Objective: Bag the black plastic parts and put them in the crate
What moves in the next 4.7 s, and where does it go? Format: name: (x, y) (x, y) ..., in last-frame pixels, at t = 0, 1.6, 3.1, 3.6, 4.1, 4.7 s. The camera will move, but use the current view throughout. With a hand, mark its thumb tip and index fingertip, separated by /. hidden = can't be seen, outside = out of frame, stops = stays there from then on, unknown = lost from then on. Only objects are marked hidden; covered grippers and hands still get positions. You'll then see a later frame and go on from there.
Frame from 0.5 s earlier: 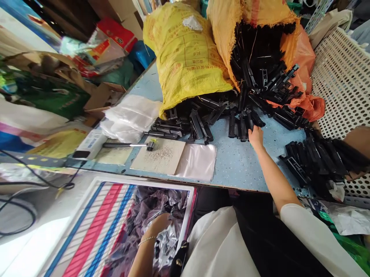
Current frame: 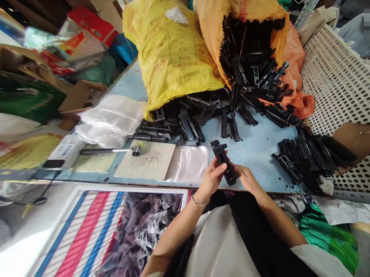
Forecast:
black plastic part: (224, 162) hidden (241, 169) stops
black plastic part: (234, 127) (234, 127) (226, 161) (229, 170) (236, 167) (236, 167)
black plastic part: (224, 122) (224, 122) (224, 122) (224, 121) (220, 153) (216, 158)
right hand: (234, 167)/(230, 174) (226, 173)/(227, 180) (231, 166)/(233, 162) (221, 131)/(224, 127) (230, 157)/(228, 150) (221, 174)/(227, 174)

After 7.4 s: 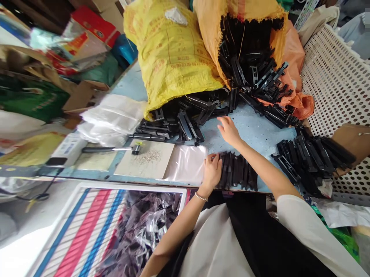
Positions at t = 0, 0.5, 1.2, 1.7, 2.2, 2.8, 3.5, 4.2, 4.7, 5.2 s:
black plastic part: (225, 169) (225, 165) (225, 165) (225, 165) (225, 165) (225, 165) (225, 165) (225, 165) (225, 165) (217, 169)
black plastic part: (206, 114) (221, 113) (228, 167) (213, 167) (221, 157) (210, 164) (214, 165) (199, 175) (183, 183) hidden
clear plastic bag: hidden hidden hidden hidden (190, 161) (189, 164) (189, 163) (190, 162) (185, 180) hidden
left hand: (220, 160)/(220, 154) (209, 154)/(205, 145) (230, 163)/(229, 153) (212, 160)/(214, 158) (198, 169)/(200, 167) (189, 168)/(191, 171) (190, 165)/(189, 168) (178, 169)/(182, 155) (186, 210)/(194, 194) unknown
right hand: (220, 126)/(216, 122) (214, 124)/(214, 113) (232, 154)/(234, 155) (221, 176)/(223, 181) (225, 172)/(223, 166) (219, 171)/(215, 177) (222, 173)/(217, 179) (208, 175)/(199, 185) (204, 194)/(196, 190) (227, 158)/(219, 158)

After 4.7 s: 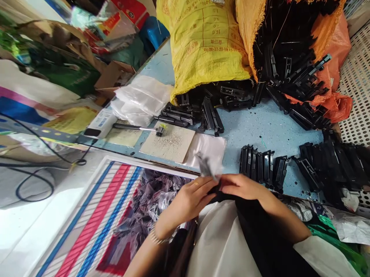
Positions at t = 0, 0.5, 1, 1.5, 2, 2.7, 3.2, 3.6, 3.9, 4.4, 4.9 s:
black plastic part: (246, 160) (238, 162) (242, 147) (238, 152) (233, 159) (222, 162) (225, 162) (217, 162) (216, 158) (189, 201) hidden
clear plastic bag: hidden (206, 152) (210, 151) (209, 152) (209, 153) (210, 152) (211, 152) (211, 151) (215, 156) (190, 193) hidden
right hand: (224, 184)/(217, 179) (248, 153)/(240, 151) (247, 158)/(242, 155) (244, 161)/(239, 160) (239, 170)/(236, 171) (230, 173)/(225, 172) (232, 173)/(226, 173) (229, 174)/(223, 172) (225, 167)/(225, 168) (226, 182)/(222, 183) (256, 169)/(257, 159)

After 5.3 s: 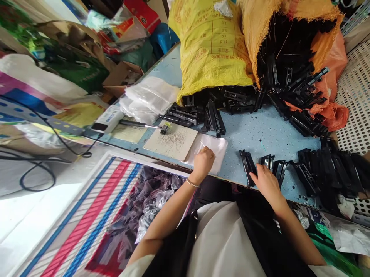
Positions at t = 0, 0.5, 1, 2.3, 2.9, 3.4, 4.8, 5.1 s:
black plastic part: (280, 172) (280, 172) (280, 172) (280, 172) (280, 172) (280, 172) (279, 179) (271, 171)
black plastic part: (268, 162) (268, 162) (268, 162) (258, 172) (249, 158) (225, 163) hidden hidden
black plastic part: (249, 167) (223, 163) (224, 158) hidden hidden hidden hidden hidden
left hand: (214, 155)/(214, 159) (205, 154)/(209, 152) (216, 171)/(227, 165) unknown
right hand: (252, 172)/(254, 166) (228, 169)/(228, 172) (226, 163)/(224, 166) (263, 161)/(253, 160) (251, 167)/(249, 168) (226, 167)/(226, 170) (289, 171)/(279, 163) (279, 165)/(274, 159)

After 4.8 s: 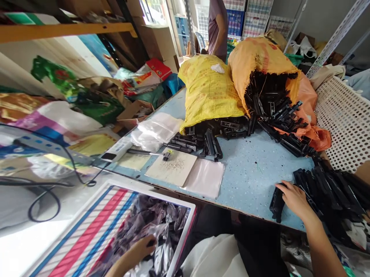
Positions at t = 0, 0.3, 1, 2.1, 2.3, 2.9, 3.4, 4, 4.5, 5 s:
black plastic part: (277, 202) (268, 193) (255, 178) (227, 182) (221, 186) (225, 186) (222, 184) (225, 176) hidden hidden
clear plastic bag: (205, 178) (205, 178) (209, 177) (207, 179) (211, 179) (210, 178) (213, 175) (229, 173) hidden hidden
right hand: (287, 192)/(277, 185) (276, 186)/(272, 181) (267, 179)/(264, 175) (232, 192)/(231, 194) (228, 193)/(229, 197) (232, 195)/(232, 195) (227, 192)/(224, 192) (228, 186)/(229, 189) (248, 191)/(245, 188) (279, 183)/(276, 181)

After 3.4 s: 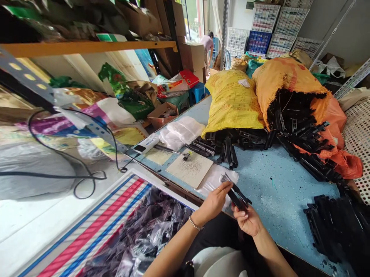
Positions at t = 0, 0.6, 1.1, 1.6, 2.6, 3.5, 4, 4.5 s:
black plastic part: (236, 194) (240, 186) hidden hidden hidden hidden hidden hidden
black plastic part: (228, 150) (228, 150) (228, 150) (228, 150) (262, 205) (272, 197) (269, 198) (258, 193)
clear plastic bag: (227, 183) (243, 184) hidden hidden hidden hidden hidden hidden
left hand: (222, 196)/(234, 186) (240, 212)/(254, 200) unknown
right hand: (238, 204)/(235, 203) (241, 198)/(242, 201) (261, 208)/(258, 204) (295, 207)/(292, 203) (268, 197)/(268, 194) (281, 192)/(273, 204) (278, 190)/(272, 201) (257, 190)/(258, 197)

